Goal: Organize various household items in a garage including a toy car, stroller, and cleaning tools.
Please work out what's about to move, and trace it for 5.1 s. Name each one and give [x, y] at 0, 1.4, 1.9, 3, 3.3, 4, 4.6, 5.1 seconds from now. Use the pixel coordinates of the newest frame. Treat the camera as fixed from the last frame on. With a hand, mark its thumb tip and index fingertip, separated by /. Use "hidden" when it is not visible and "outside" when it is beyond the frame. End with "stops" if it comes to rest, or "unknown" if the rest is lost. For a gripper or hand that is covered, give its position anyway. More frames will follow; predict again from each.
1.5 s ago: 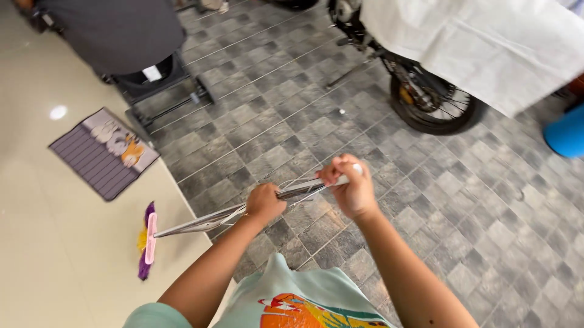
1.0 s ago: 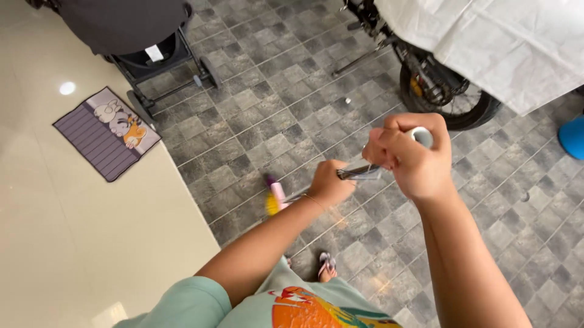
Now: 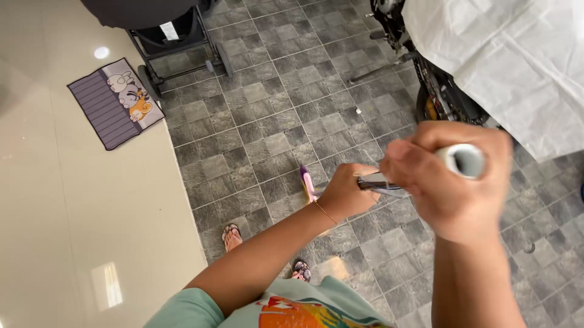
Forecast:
purple and yellow broom with metal handle: [365, 183] [193, 42] outside outside outside outside stops
dark gray stroller with brown handle: [164, 32] [164, 32] [164, 32] [164, 32] [164, 32] [164, 32] [164, 32] outside
left hand: [380, 185]/[376, 184] [236, 58]/[237, 57] outside outside outside outside outside outside
right hand: [416, 147]/[427, 177] outside outside outside outside outside outside outside

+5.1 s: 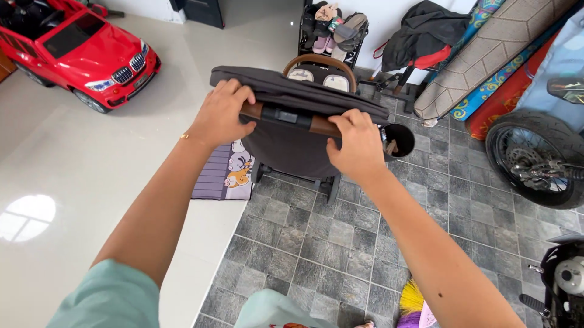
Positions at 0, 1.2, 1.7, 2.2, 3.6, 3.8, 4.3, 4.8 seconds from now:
dark gray stroller with brown handle: [301, 123] [317, 103] [344, 74] [354, 73] [350, 76] [347, 84] [328, 133] [328, 192]
left hand: [252, 127]/[250, 107] [271, 106]/[273, 100] [295, 81]/[288, 79] [296, 79]/[292, 75] [294, 82]/[290, 79] [290, 89]/[286, 86] [268, 139]/[263, 134] [247, 212]/[244, 206]
right hand: [329, 143]/[328, 122] [344, 126]/[350, 122] [365, 103]/[369, 98] [365, 107]/[370, 103] [367, 108]/[369, 106] [364, 116]/[369, 112] [351, 164]/[356, 159] [346, 239]/[352, 228]

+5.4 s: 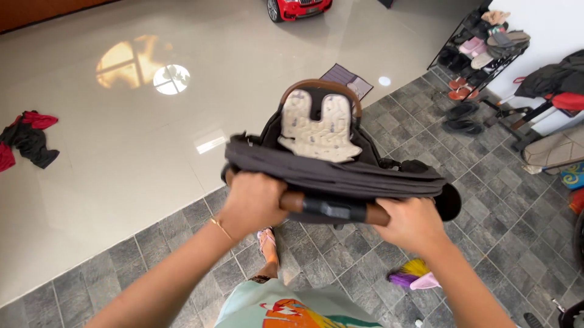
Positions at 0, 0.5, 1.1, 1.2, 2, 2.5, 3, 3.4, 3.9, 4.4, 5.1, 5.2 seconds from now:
dark gray stroller with brown handle: [324, 164] [308, 151] [271, 103] [258, 92] [159, 29] [39, 13] outside outside [29, 7] hidden hidden hidden
left hand: [284, 206]/[278, 197] [335, 226]/[309, 213] [339, 147]/[317, 150] [329, 129]/[308, 135] [224, 22]/[209, 38] outside/[107, 11] outside/[34, 16] [50, 9]/outside [214, 8]/[217, 10] [328, 52]/[329, 51] [444, 16]/[442, 19] [457, 16]/[454, 20]
right hand: [372, 220]/[380, 207] [406, 166]/[409, 154] [383, 90]/[386, 72] [367, 76]/[370, 63] outside [120, 1]/outside [63, 15]/outside [85, 14]/[75, 6] [232, 31]/[231, 26] [343, 84]/[345, 82] [465, 62]/[465, 62] [479, 57]/[478, 58]

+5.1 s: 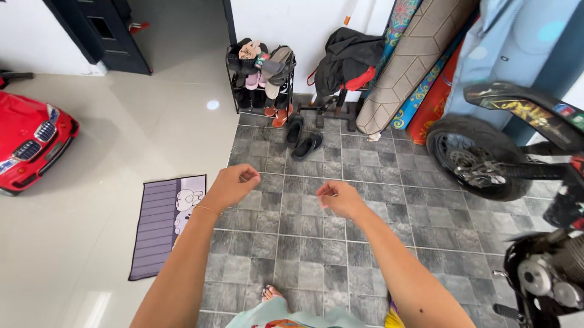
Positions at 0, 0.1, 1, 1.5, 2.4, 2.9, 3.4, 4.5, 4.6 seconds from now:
pair of black flip-flops: [302, 138] [302, 138] [302, 138] [302, 138] [363, 126] [344, 121] [334, 117] [338, 114] [337, 111]
left hand: [258, 179]/[256, 178] [267, 159]/[267, 160] [310, 115]/[309, 114] [333, 126]/[332, 125] [343, 120]/[343, 120] [345, 99]/[340, 109] [332, 102]/[333, 104] [321, 115]/[328, 112] [320, 112]/[327, 110]
right hand: [323, 200]/[321, 196] [327, 177]/[325, 175] [338, 139]/[338, 138] [350, 142]/[354, 142] [362, 124]/[368, 126] [342, 114]/[346, 115] [333, 107]/[338, 109] [335, 121]/[337, 115] [336, 119]/[336, 114]

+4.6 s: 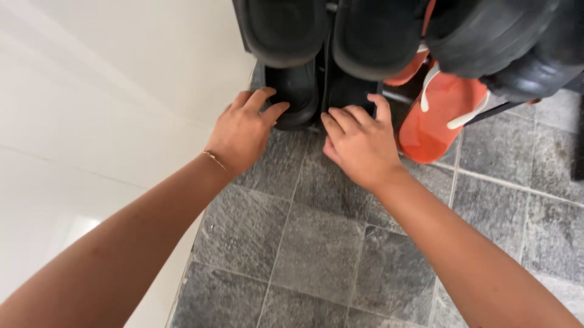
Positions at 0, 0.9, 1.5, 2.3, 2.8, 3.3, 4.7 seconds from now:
pair of black flip-flops: [321, 91] outside hidden hidden hidden hidden hidden
left hand: [266, 126]/[286, 106] [274, 105]/[276, 68] unknown
right hand: [331, 141]/[327, 116] [415, 160]/[397, 139] unknown

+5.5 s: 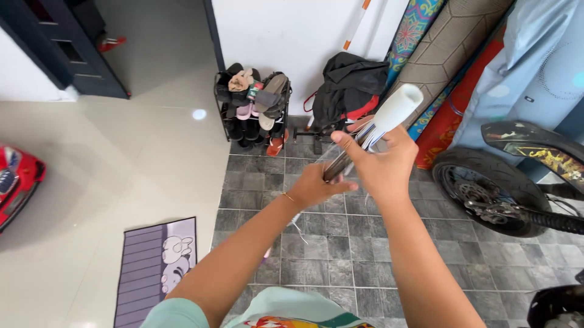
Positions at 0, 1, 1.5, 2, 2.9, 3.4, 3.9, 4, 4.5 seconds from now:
purple and yellow broom with metal handle: [336, 168] [313, 136] [384, 141] [397, 192] [490, 194] [489, 163] [531, 156] [502, 155] [504, 158]
left hand: [352, 183]/[338, 183] [327, 164]/[326, 163] [387, 171]/[383, 172] [390, 212]/[392, 213] [487, 227]/[483, 225] [489, 208]/[481, 207] [518, 195]/[513, 195] [489, 194]/[480, 192] [494, 188]/[486, 186]
right hand: [336, 134]/[354, 125] [376, 136]/[374, 147] [450, 115]/[433, 130] [452, 188]/[436, 193] outside outside/[580, 182] outside outside/[576, 180] [556, 159]/[548, 163]

